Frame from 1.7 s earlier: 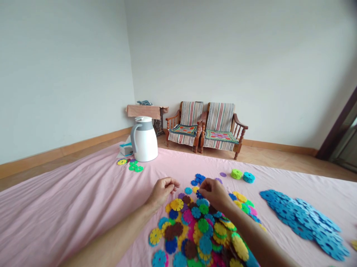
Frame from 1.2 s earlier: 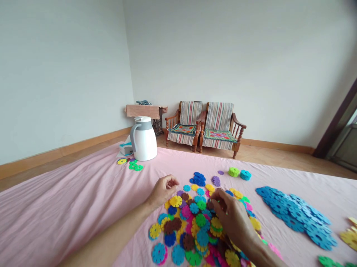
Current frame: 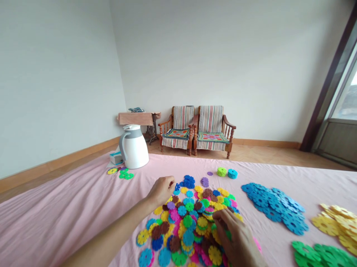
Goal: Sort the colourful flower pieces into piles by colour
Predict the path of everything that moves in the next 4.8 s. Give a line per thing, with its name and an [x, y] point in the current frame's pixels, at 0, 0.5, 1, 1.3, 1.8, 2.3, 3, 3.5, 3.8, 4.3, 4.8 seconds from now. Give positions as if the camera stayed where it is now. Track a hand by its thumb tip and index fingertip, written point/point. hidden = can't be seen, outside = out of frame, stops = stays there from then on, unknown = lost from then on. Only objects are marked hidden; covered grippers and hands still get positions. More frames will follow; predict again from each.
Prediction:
heap of mixed-colour flower pieces: [189, 226] [189, 226] [189, 226] [189, 226] [189, 226] [189, 226] [189, 226] [189, 226] [189, 226] [191, 231] [196, 234]
dark blue flower piece: hidden hidden [170, 241] [171, 239] [184, 182] hidden hidden hidden hidden hidden hidden
dark blue flower piece: [157, 243] [157, 243] [157, 243] [157, 243] [157, 243] [157, 243] [156, 240] [180, 185] [189, 181] hidden hidden
left hand: [174, 184]/[174, 191] [177, 199]/[177, 202] [168, 255]/[176, 242] [168, 252]/[176, 242] [182, 183]/[182, 180] [153, 242]/[154, 238] [157, 251]/[159, 240] [180, 184]/[182, 184] [185, 182]/[189, 181] [184, 211]/[199, 217] [193, 212]/[210, 215]
right hand: [217, 222]/[213, 225] [218, 221]/[213, 224] [218, 222]/[214, 226] [219, 222]/[214, 225] [218, 222]/[214, 227] [217, 222]/[213, 225] [218, 223]/[214, 226] [220, 219]/[218, 223] [222, 218]/[219, 220] [213, 230]/[206, 218] [232, 208]/[229, 213]

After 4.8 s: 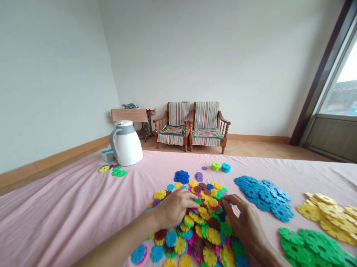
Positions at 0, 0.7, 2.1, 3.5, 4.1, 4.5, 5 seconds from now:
dark blue flower piece: hidden [193, 196] [196, 208] [189, 207] [188, 196] [179, 174] hidden
left hand: [187, 207]/[203, 209] [190, 198]/[195, 197] [191, 204]/[196, 199] [188, 215]/[195, 208] [186, 195]/[188, 193] [180, 176]/[182, 173] [195, 191]/[204, 190]
right hand: [225, 201]/[222, 205] [224, 202]/[222, 208] [222, 204]/[220, 209] [222, 204]/[220, 210] stops

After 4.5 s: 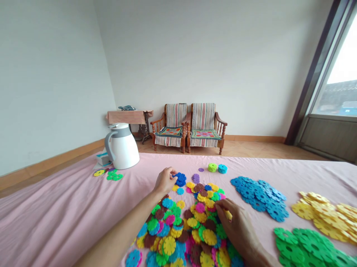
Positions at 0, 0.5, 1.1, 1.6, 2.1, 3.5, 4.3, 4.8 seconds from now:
dark blue flower piece: hidden hidden [197, 191] [197, 197] [176, 176] hidden hidden hidden
left hand: [176, 178]/[179, 176] [192, 194]/[200, 192] [192, 193]/[196, 194] [193, 195]/[195, 196] [179, 178]/[181, 176] [199, 202]/[198, 193] [195, 196]/[196, 194] [189, 216]/[193, 215]
right hand: [218, 207]/[217, 216] [218, 206]/[215, 214] [218, 207]/[216, 215] [217, 206]/[214, 214] [218, 207]/[213, 213] [218, 206]/[214, 215] [218, 206]/[212, 209] [238, 190]/[237, 191]

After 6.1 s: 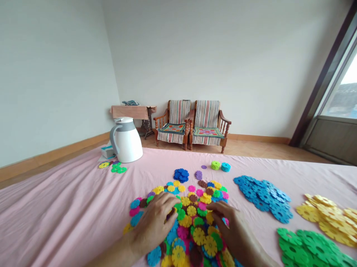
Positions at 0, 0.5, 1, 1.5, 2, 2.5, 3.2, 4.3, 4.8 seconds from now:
heap of mixed-colour flower pieces: [187, 226] [188, 223] [189, 229] [190, 228] [190, 228] [190, 228] [190, 228] [183, 220] [181, 225]
dark blue flower piece: hidden hidden hidden hidden [211, 220] [201, 214] [170, 179] stops
left hand: [176, 213]/[183, 206] [192, 238]/[199, 230] [176, 224]/[180, 228] [179, 224]/[183, 226] [183, 223]/[190, 222] [201, 213]/[200, 217] [167, 186]/[169, 189] [211, 254]/[219, 240] [152, 197]/[152, 196]
right hand: [213, 211]/[206, 213] [217, 245]/[203, 233] [225, 216]/[217, 218] [218, 226]/[208, 218] [214, 218]/[213, 220] [209, 215]/[208, 217] [216, 207]/[214, 210] [223, 204]/[220, 208] [221, 205]/[220, 210]

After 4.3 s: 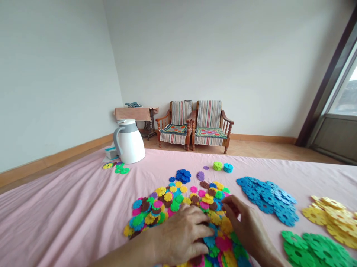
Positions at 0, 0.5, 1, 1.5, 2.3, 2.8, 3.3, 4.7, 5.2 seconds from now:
purple flower piece: [153, 196] [153, 196] [159, 186] [204, 174] [208, 173] stops
left hand: [213, 255]/[221, 241] [155, 198]/[155, 196] [164, 191]/[165, 192] [200, 175]/[203, 171] [141, 218]/[150, 209] [142, 204]/[146, 204] [157, 206]/[162, 203] [186, 200]/[189, 206] [203, 172]/[204, 175]

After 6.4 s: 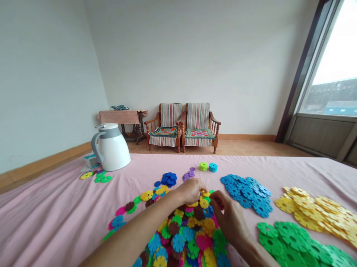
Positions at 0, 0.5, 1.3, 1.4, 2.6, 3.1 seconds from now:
heap of mixed-colour flower pieces: [173, 227] [173, 227] [171, 239] stops
left hand: [199, 193]/[209, 193] [185, 183]/[192, 185] [166, 208]/[181, 206] [158, 206]/[170, 212] [142, 205]/[152, 201] [141, 206]/[149, 199]
right hand: [214, 201]/[210, 205] [213, 202]/[210, 207] [212, 205]/[209, 209] [212, 205]/[209, 208] [209, 207]/[207, 210] [208, 207]/[206, 213]

